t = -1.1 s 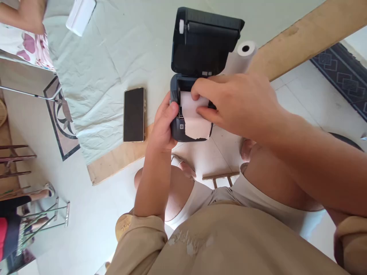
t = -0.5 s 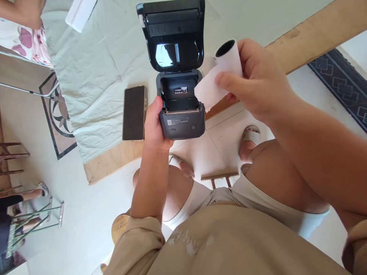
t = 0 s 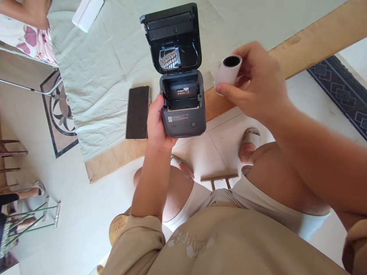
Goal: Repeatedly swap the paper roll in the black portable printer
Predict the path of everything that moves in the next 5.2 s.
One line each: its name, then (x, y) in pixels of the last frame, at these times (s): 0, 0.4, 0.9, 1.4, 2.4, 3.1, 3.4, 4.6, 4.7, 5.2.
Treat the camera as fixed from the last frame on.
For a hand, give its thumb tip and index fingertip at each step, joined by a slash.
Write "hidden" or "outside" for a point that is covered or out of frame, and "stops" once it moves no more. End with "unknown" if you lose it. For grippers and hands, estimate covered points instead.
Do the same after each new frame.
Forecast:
black portable printer: (183, 103) (184, 103) (184, 103) (184, 104) (187, 105) (182, 105) (188, 108) stops
thin paper roll with wide black core: (229, 71) (216, 84) (211, 84) stops
thicker paper roll with narrow core: (250, 60) (250, 60) (246, 62) (260, 52) (233, 42) (181, 107) (189, 107) hidden hidden hidden
left hand: (160, 90)/(179, 92) (157, 91)/(179, 93) (161, 90)/(184, 92) (161, 89)/(181, 93) (165, 93)/(183, 96) (174, 105)/(173, 91) (178, 116)/(174, 99) (186, 112)/(184, 95) (186, 113)/(184, 96) (162, 92)/(181, 98)
right hand: (215, 90)/(229, 68) (217, 99)/(210, 80) (235, 78)/(235, 54) (248, 58)/(258, 38) (222, 82)/(215, 36) (184, 126)/(191, 129) (211, 76)/(204, 52) (205, 116)/(188, 92) (205, 116)/(189, 92) (207, 107)/(196, 79)

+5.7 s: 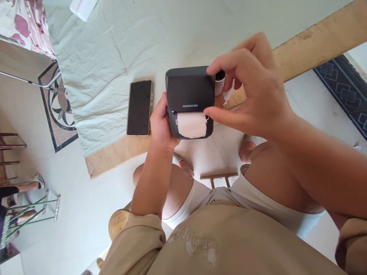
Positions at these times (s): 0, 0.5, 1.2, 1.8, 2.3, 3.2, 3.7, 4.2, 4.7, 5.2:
black portable printer: (190, 102) (196, 104) (194, 104) (192, 103) (189, 103) (191, 103) (189, 103) (190, 103) (192, 103) (197, 104)
thin paper roll with wide black core: (219, 81) (219, 81) (219, 81) (219, 81) (218, 80) (220, 85) (219, 87) (235, 79) (244, 57) (195, 95)
thicker paper roll with narrow core: hidden (199, 99) (296, 29) (264, 47) stops
left hand: (165, 88)/(182, 97) (177, 90)/(189, 94) (171, 90)/(188, 89) (165, 89)/(186, 92) (160, 91)/(184, 93) (163, 89)/(184, 92) (159, 90)/(183, 94) (163, 89)/(189, 83) (167, 88)/(188, 89) (183, 91)/(192, 91)
right hand: (209, 107)/(206, 81) (212, 93)/(208, 94) outside/(255, 24) (271, 56)/(267, 14) (212, 88)/(208, 62) (211, 97)/(206, 82) (211, 99)/(209, 84) (219, 80)/(218, 59) (228, 80)/(228, 28) (208, 95)/(206, 100)

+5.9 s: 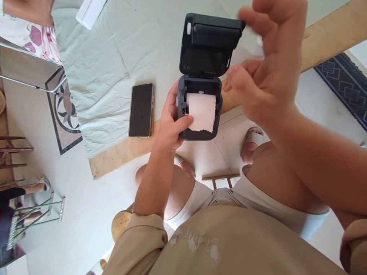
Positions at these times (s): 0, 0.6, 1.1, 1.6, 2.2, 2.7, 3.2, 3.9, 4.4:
black portable printer: (200, 105) (195, 106) (197, 106) (204, 100) stops
black smartphone: (141, 110) (141, 110) (141, 110) (141, 110) (146, 103) (147, 112) (147, 112) (147, 112) hidden
left hand: (194, 117)/(184, 84) (184, 106)/(187, 93) (191, 107)/(188, 92) unknown
right hand: (231, 69)/(237, 19) (200, 109)/(197, 78) (203, 111)/(199, 79) (204, 105)/(206, 61) (203, 104)/(205, 66) stops

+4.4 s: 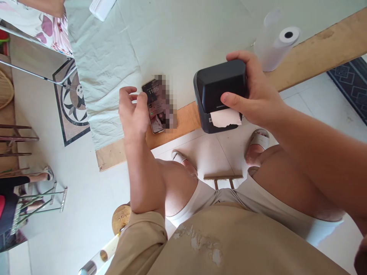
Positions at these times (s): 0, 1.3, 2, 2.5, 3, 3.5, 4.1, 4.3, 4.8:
black portable printer: (220, 95) (220, 95) (211, 100) (214, 100) (218, 102) (212, 100) (207, 100) stops
thin paper roll with wide black core: hidden hidden hidden hidden (222, 98) (259, 55) (239, 73) stops
right hand: (219, 99)/(222, 61) (217, 98)/(223, 60) (216, 96)/(218, 64) (222, 105)/(229, 71) (227, 95)/(226, 90) (253, 74)/(255, 51) (231, 89)/(239, 67) (245, 78)/(256, 51) (261, 68)/(283, 19)

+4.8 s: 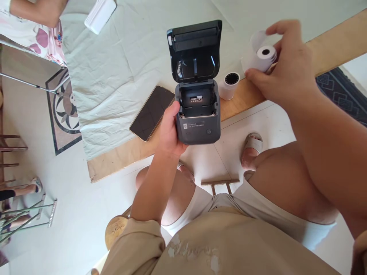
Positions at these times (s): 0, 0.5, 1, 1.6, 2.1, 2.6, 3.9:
thicker paper roll with narrow core: (264, 59) (306, 38) (279, 38) (212, 92) (201, 106) (203, 108) hidden
left hand: (175, 95)/(193, 100) (173, 94)/(194, 101) (176, 96)/(194, 101) (190, 97)/(197, 101) (190, 100)/(195, 101) (195, 114)/(190, 103) (199, 110)/(194, 95)
right hand: (248, 79)/(263, 37) (271, 59)/(292, 19) (263, 65)/(264, 7) (218, 102)/(206, 94) (208, 118)/(205, 118) (212, 112)/(208, 98) (214, 118)/(207, 92)

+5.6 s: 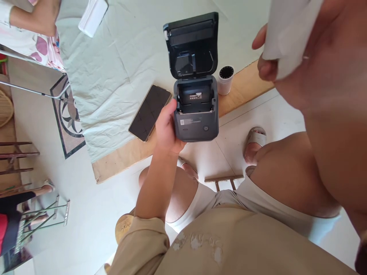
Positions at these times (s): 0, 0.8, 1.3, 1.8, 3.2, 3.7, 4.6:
black portable printer: (196, 107) (195, 106) (194, 107) (200, 108) (195, 108) (195, 108) (204, 110)
thin paper roll with wide black core: (225, 79) (225, 79) (245, 70) (206, 89) hidden hidden (203, 108)
thicker paper roll with narrow core: (290, 31) (264, 43) (264, 43) (264, 43) (264, 43) (264, 43) hidden
left hand: (174, 96)/(189, 99) (171, 94)/(188, 96) (169, 96)/(188, 99) (187, 96)/(193, 91) (186, 105)/(186, 93) (184, 99)/(189, 94) (185, 95)/(194, 98)
right hand: (271, 31)/(242, 12) (224, 89)/(215, 63) (232, 62)/(231, 52) (214, 97)/(215, 98) (201, 110)/(196, 78) (204, 107)/(199, 75) (238, 64)/(240, 70)

